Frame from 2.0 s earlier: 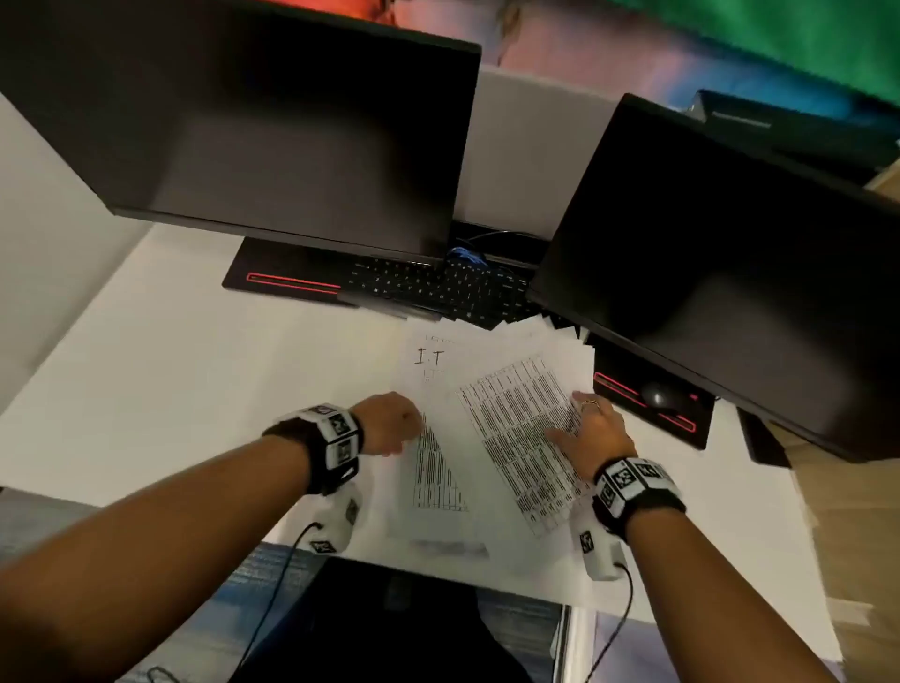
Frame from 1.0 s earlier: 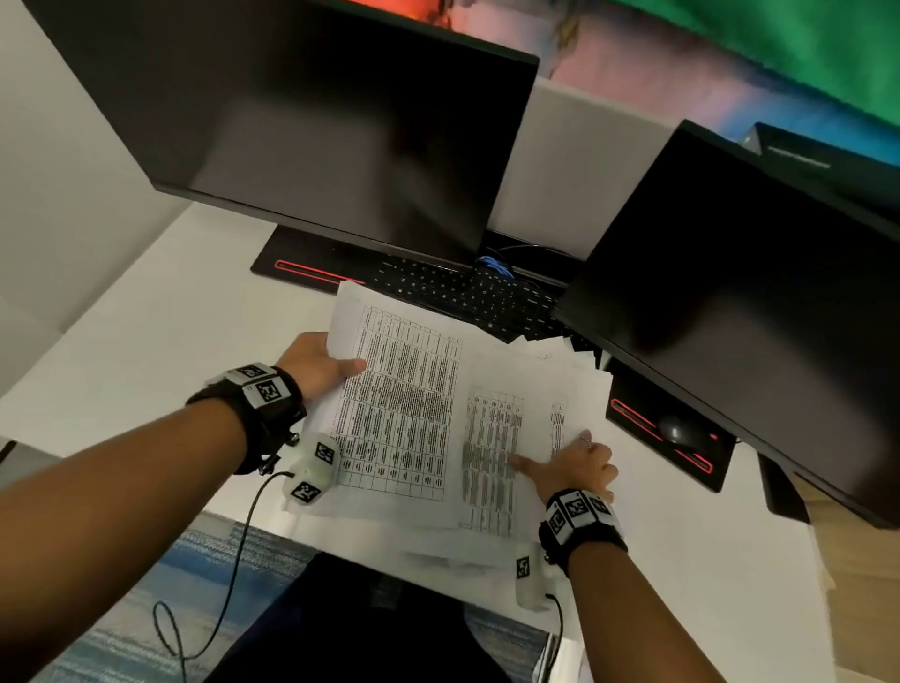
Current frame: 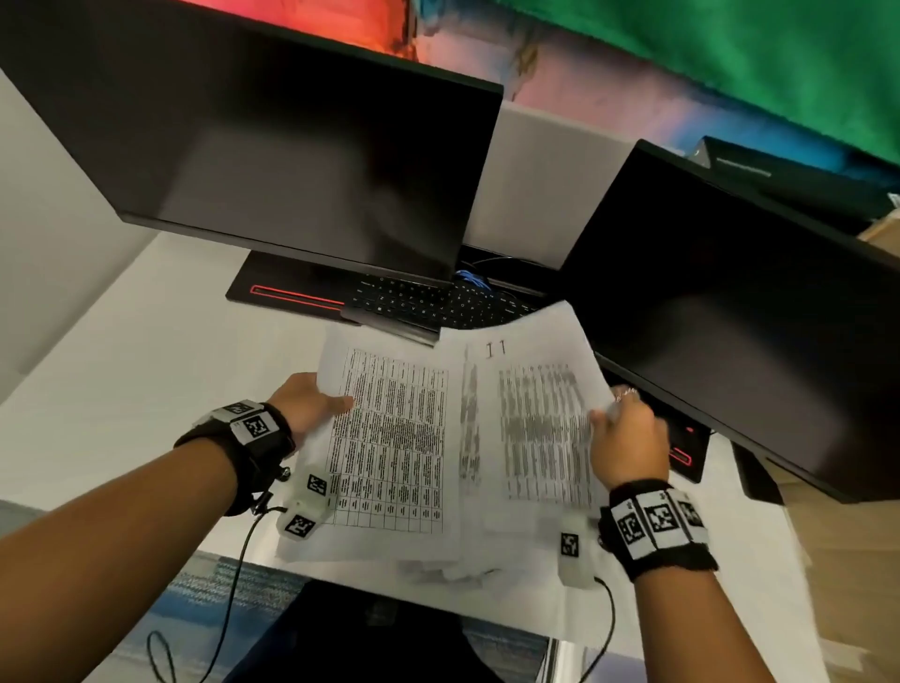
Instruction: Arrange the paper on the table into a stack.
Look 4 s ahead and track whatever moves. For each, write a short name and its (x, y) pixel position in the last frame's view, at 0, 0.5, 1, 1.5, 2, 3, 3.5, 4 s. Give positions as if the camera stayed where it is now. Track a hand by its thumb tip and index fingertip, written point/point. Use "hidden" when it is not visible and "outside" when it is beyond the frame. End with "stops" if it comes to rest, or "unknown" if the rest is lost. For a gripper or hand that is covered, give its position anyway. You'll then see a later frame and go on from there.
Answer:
stack of printed paper sheets: (443, 439) (492, 395) (432, 449) (384, 410) (405, 426) (417, 426) (395, 418) (391, 420)
left hand: (354, 398)/(348, 397) (383, 381)/(379, 404) (383, 419)/(382, 402) (338, 393)/(331, 380) (332, 414)/(332, 397) (360, 420)/(353, 396) (336, 420)/(331, 397) (328, 416)/(325, 394)
right hand: (597, 410)/(606, 409) (594, 353)/(598, 336) (499, 442)/(521, 425) (507, 474)/(569, 455) (563, 412)/(582, 409) (495, 467)/(563, 444) (505, 472)/(536, 459) (508, 458)/(526, 456)

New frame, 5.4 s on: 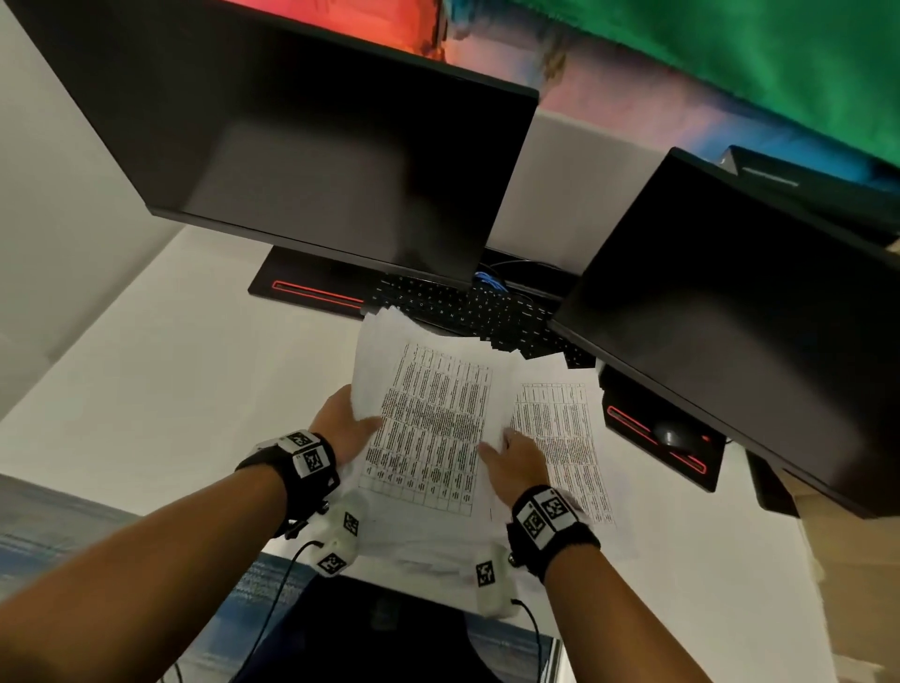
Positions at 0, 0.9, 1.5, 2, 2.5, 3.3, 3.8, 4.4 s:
stack of printed paper sheets: (433, 430) (449, 355) (395, 371) (401, 436) (420, 441) (413, 442) (419, 437) (439, 435)
left hand: (382, 417)/(378, 398) (395, 354)/(397, 363) (342, 361)/(340, 362) (356, 422)/(344, 434) (360, 423)/(349, 425) (351, 422)/(340, 423) (347, 419)/(340, 418) (337, 379)/(348, 413)
right hand: (481, 443)/(498, 435) (529, 441)/(595, 428) (532, 469)/(589, 437) (615, 349)/(629, 338) (522, 451)/(574, 439) (544, 464)/(594, 443) (560, 428)/(577, 416) (490, 423)/(515, 395)

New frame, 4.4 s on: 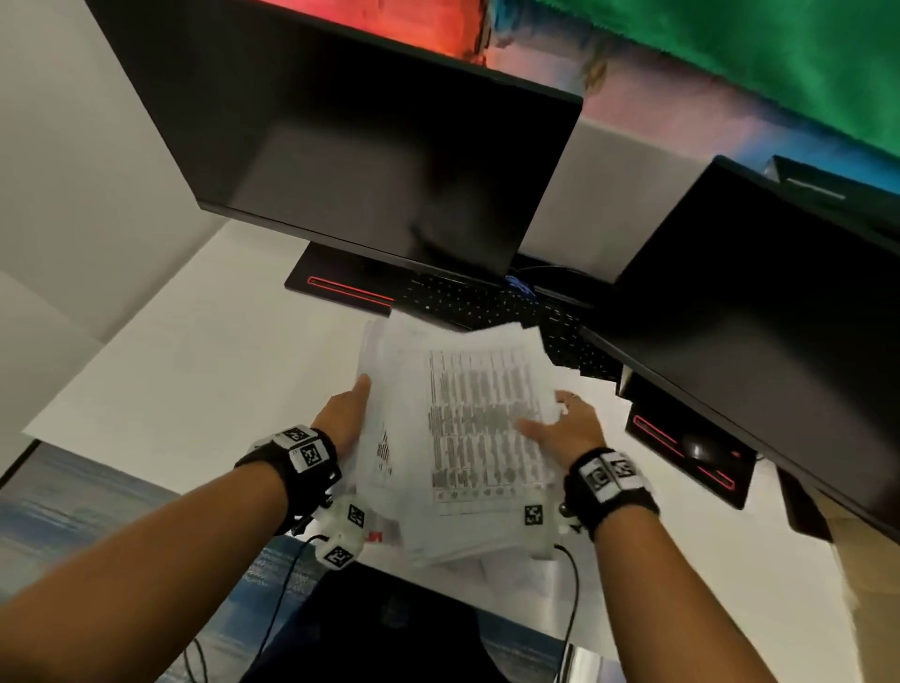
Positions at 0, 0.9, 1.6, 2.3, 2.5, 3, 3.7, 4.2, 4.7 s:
stack of printed paper sheets: (464, 434) (436, 444) (439, 441) (474, 419) (443, 432) (427, 425) (405, 398) (406, 403) (497, 385)
left hand: (367, 373)/(375, 407) (387, 418)/(370, 401) (384, 417)/(372, 400) (370, 384)/(362, 398) (377, 379)/(366, 391) (377, 410)/(370, 405) (354, 392)/(349, 375) (358, 399)/(352, 385) (382, 392)/(372, 404)
right hand: (516, 424)/(540, 398) (550, 464)/(624, 474) (552, 448)/(580, 448) (543, 383)/(561, 370) (509, 427)/(521, 421) (563, 454)/(604, 437) (516, 468)/(580, 457) (565, 445)/(582, 438) (569, 387)/(587, 375)

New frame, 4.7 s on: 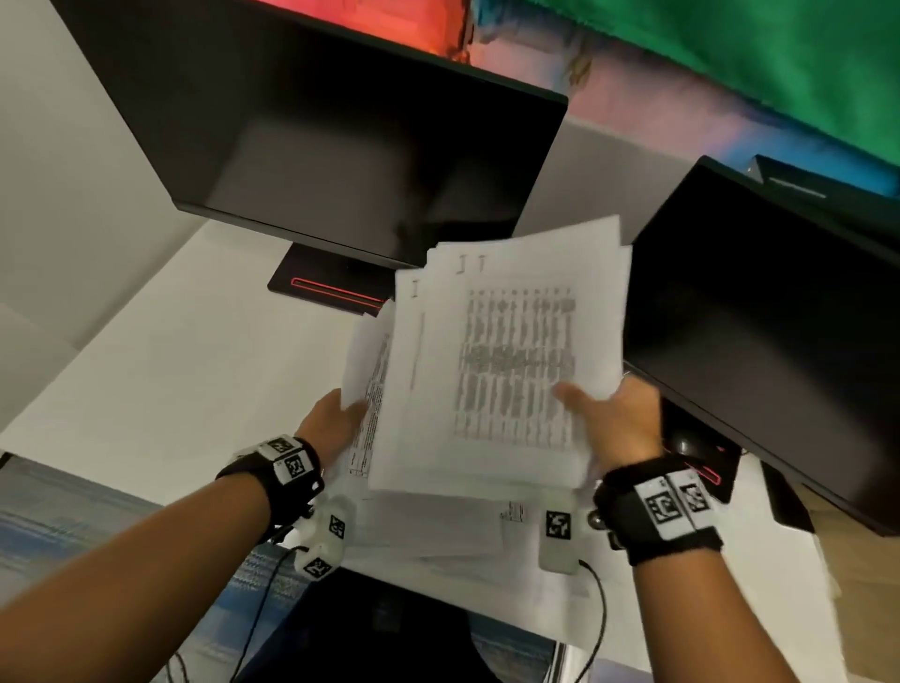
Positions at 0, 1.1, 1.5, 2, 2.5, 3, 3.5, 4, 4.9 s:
stack of printed paper sheets: (485, 387) (452, 368) (452, 371) (402, 383) (387, 435) (406, 434) (392, 434) (389, 433) (401, 423)
left hand: (369, 396)/(359, 407) (402, 359)/(377, 315) (404, 373)/(400, 357) (362, 351)/(361, 333) (346, 410)/(336, 412) (348, 371)/(338, 392) (348, 411)/(334, 403) stops
right hand: (557, 388)/(575, 376) (499, 385)/(543, 333) (478, 401)/(510, 375) (497, 464)/(580, 447) (571, 380)/(592, 370) (456, 423)/(486, 395) (539, 455)/(584, 466) (578, 361)/(599, 327) (562, 471)/(619, 471)

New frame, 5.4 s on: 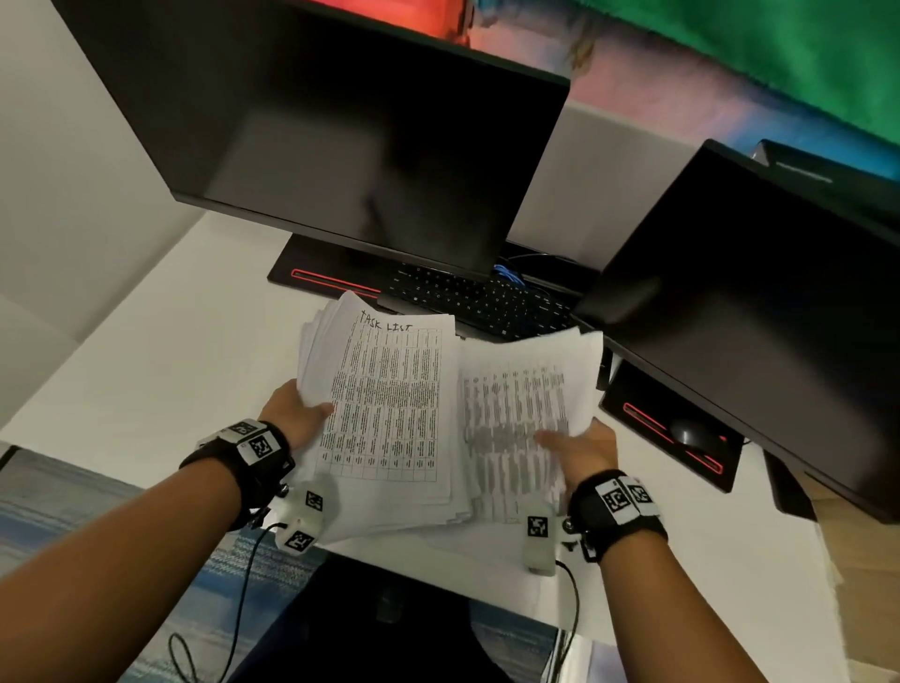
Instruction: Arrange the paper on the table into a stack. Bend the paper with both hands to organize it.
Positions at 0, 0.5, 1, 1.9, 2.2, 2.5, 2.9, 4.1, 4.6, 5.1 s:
stack of printed paper sheets: (401, 413) (505, 376) (451, 426) (451, 433) (458, 434) (457, 446) (448, 441) (514, 313) (485, 371) (480, 374)
left hand: (331, 403)/(319, 395) (372, 407)/(365, 404) (374, 393)/(366, 412) (392, 400)/(370, 392) (388, 399)/(370, 395) (389, 397)/(370, 394) (390, 394)/(370, 390) (441, 305)/(415, 259) (443, 349)/(411, 297) (395, 294)/(376, 275)
right hand: (535, 439)/(549, 424) (567, 369)/(585, 331) (516, 443)/(536, 426) (523, 438)/(530, 448) (543, 431)/(546, 434) (541, 436)/(555, 421) (533, 440)/(542, 430) (550, 352)/(576, 331) (534, 375)/(589, 323) (573, 347)/(598, 331)

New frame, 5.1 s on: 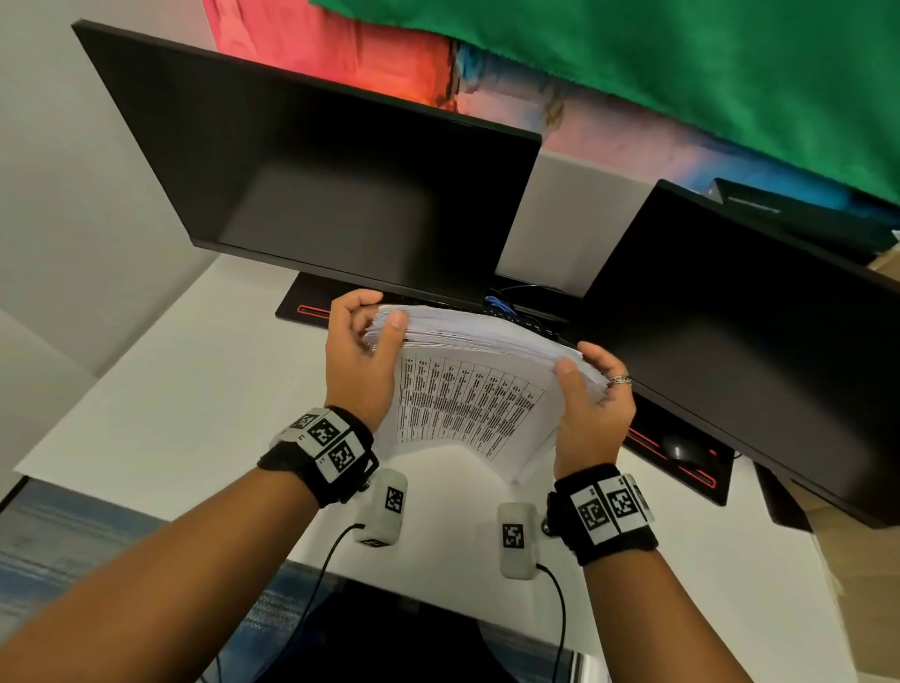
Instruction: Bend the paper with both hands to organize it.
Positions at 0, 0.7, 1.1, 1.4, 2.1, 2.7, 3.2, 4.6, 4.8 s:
left hand: (397, 317)/(380, 302) (415, 298)/(416, 300) (404, 295)/(409, 290) (413, 294)/(410, 288) (418, 299)/(411, 285) (443, 356)/(427, 322) (432, 350)/(401, 328) (439, 363)/(410, 298) (436, 350)/(430, 330)
right hand: (559, 361)/(580, 345) (579, 353)/(580, 350) (550, 361)/(570, 353) (566, 354)/(571, 351) (567, 359)/(582, 354) (521, 383)/(547, 361) (531, 388)/(568, 362) (523, 394)/(564, 365) (534, 385)/(554, 365)

